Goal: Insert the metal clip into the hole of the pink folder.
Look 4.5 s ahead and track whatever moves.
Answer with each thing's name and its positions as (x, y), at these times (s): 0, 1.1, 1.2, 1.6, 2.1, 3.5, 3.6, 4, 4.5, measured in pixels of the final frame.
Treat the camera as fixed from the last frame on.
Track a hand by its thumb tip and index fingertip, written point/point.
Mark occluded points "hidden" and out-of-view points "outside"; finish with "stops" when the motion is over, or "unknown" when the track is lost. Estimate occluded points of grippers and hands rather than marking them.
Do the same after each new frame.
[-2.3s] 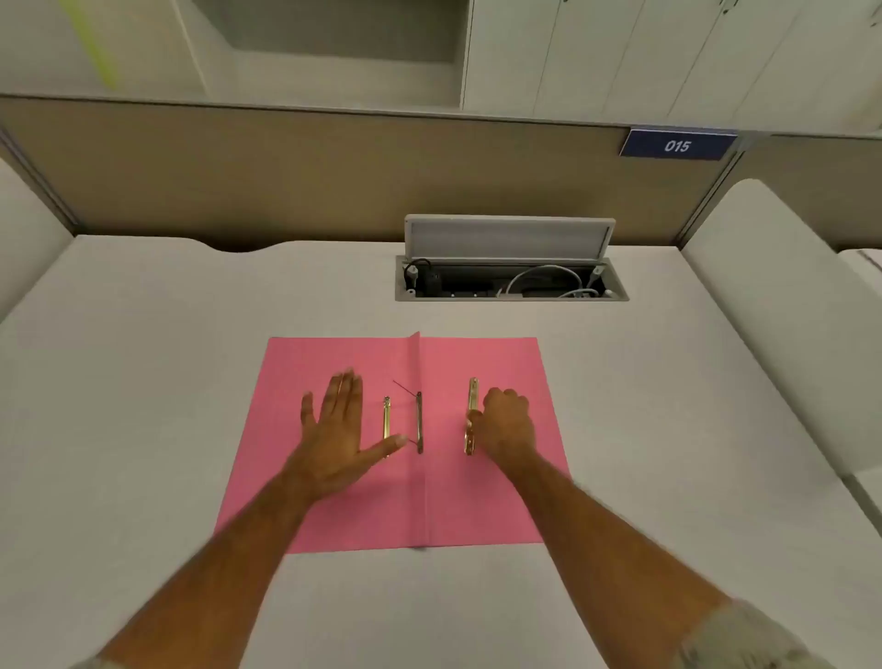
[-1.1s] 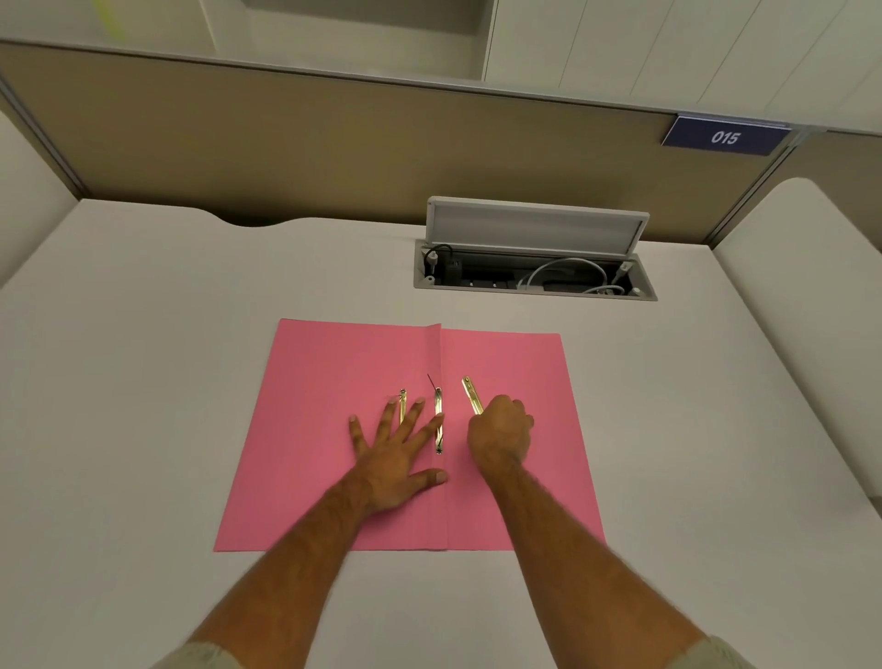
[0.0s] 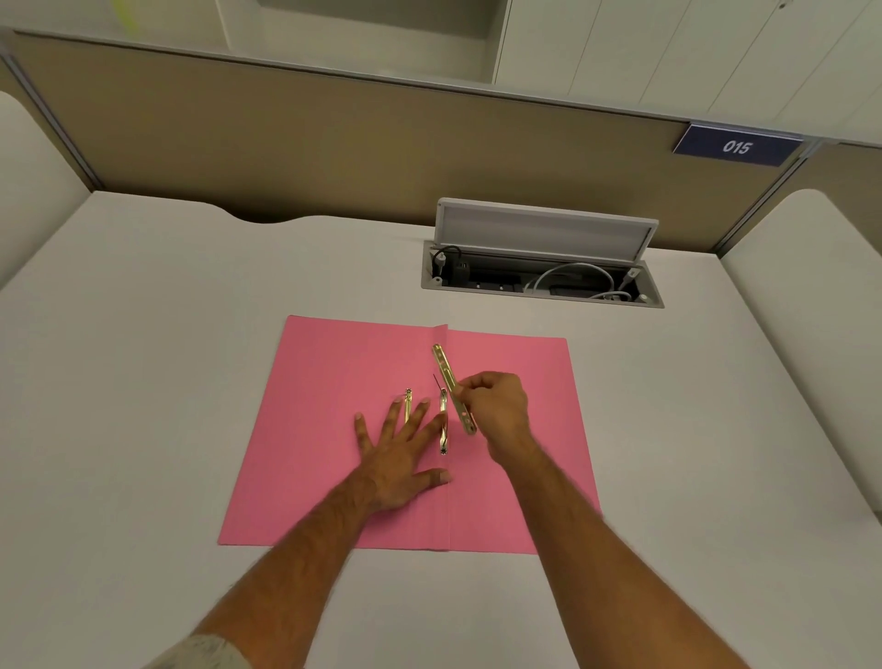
flat gold metal clip bar: (453, 389) (448, 409) (446, 412) (438, 414) (437, 414) (445, 418) stops
left hand: (452, 471)/(443, 409) (453, 471)/(444, 409) (452, 467)/(446, 412) (440, 440)/(446, 423) (435, 436)/(435, 425) (449, 454)/(440, 413) (450, 455)/(443, 413) (449, 459)/(448, 414) (449, 459)/(450, 416)
right hand: (459, 394)/(455, 391) (455, 414)/(452, 413) (453, 414)/(451, 415) (444, 414)/(441, 411) (443, 413)/(439, 411) (456, 419)/(455, 414) (462, 414)/(455, 403) (451, 391)/(447, 389) (452, 384)/(451, 385)

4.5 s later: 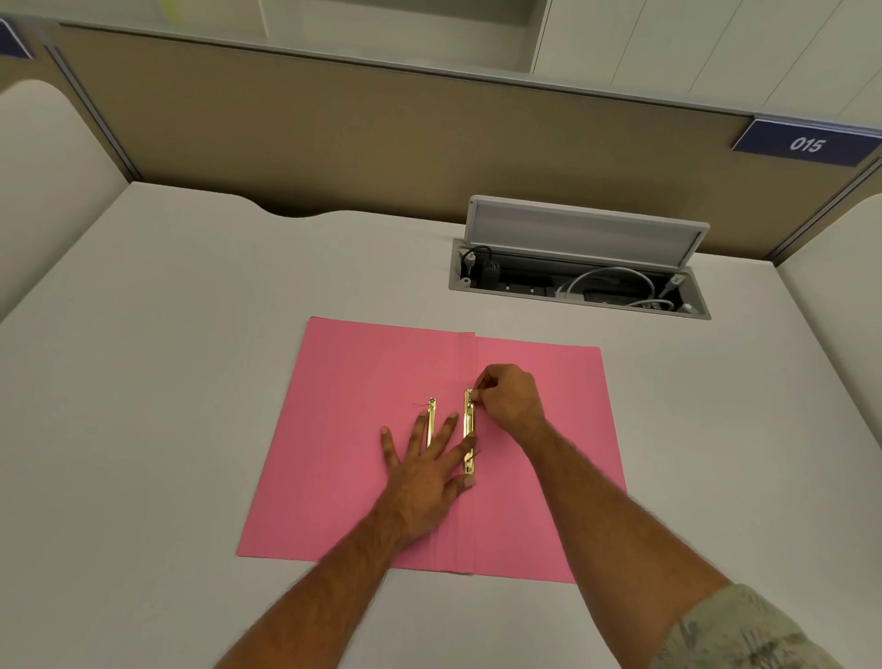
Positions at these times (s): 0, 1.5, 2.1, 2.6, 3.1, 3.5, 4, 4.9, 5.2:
left hand: (470, 472)/(473, 427) (473, 476)/(471, 426) (479, 456)/(474, 410) (458, 443)/(475, 408) (463, 449)/(474, 409) (469, 454)/(475, 409) (457, 444)/(473, 408) (397, 419)/(385, 382) (330, 418)/(293, 405)
right hand: (477, 392)/(475, 393) (474, 389)/(488, 388) (490, 449)/(484, 443) (485, 459)/(476, 453) (478, 455)/(473, 450) (465, 474)/(465, 457) (483, 475)/(477, 463) (472, 511)/(477, 416) (472, 513)/(477, 418)

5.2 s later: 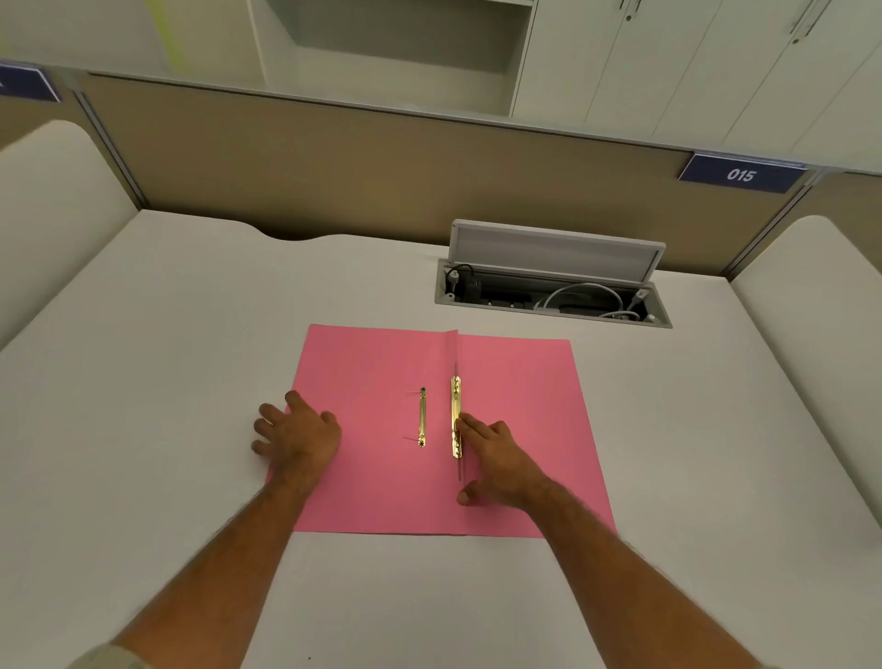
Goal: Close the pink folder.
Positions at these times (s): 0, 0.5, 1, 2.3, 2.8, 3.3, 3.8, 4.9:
pink folder: (437, 430) (437, 432) (440, 434) (540, 428) (543, 426) (534, 431) (527, 439) (436, 355)
left hand: (325, 417)/(291, 407) (327, 415)/(288, 412) (282, 381)/(293, 378) (538, 324)/(533, 333) (529, 402)/(492, 386) (491, 433)/(447, 404) (484, 438)/(444, 420) (387, 363)/(367, 350)
right hand: (457, 501)/(461, 415) (458, 500)/(461, 410) (456, 502)/(462, 412) (553, 308)/(543, 304) (563, 372)/(578, 350) (553, 432)/(589, 389) (542, 448)/(582, 412) (509, 388)/(518, 361)

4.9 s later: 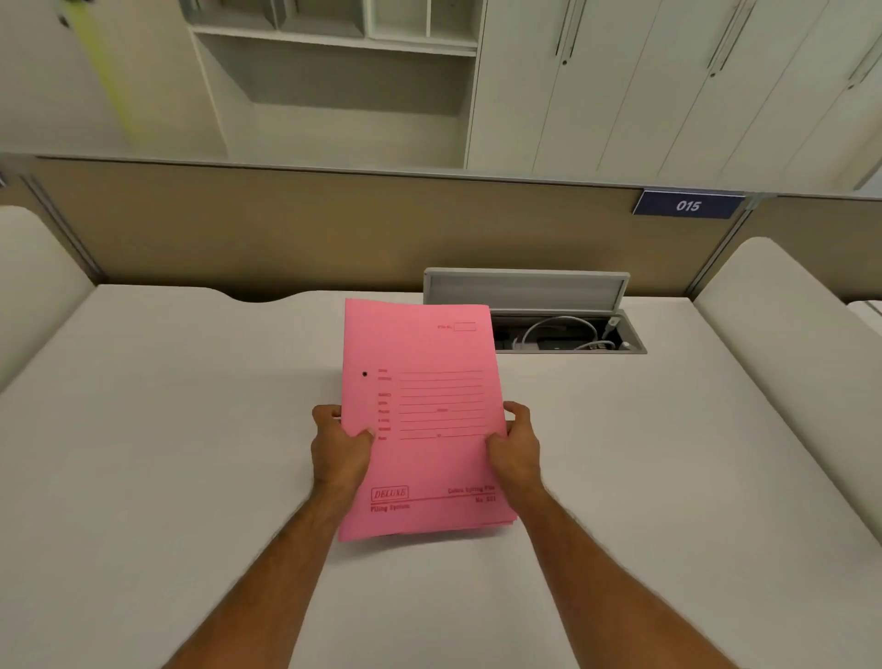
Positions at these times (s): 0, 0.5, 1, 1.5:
pink folder: (423, 418) (360, 370) (346, 350) (358, 352)
left hand: (372, 427)/(350, 416) (307, 387)/(296, 369) (298, 361)/(292, 345) (314, 370)/(305, 349)
right hand: (499, 439)/(505, 408) (426, 392)/(431, 362) (396, 370)/(397, 345) (392, 367)/(401, 348)

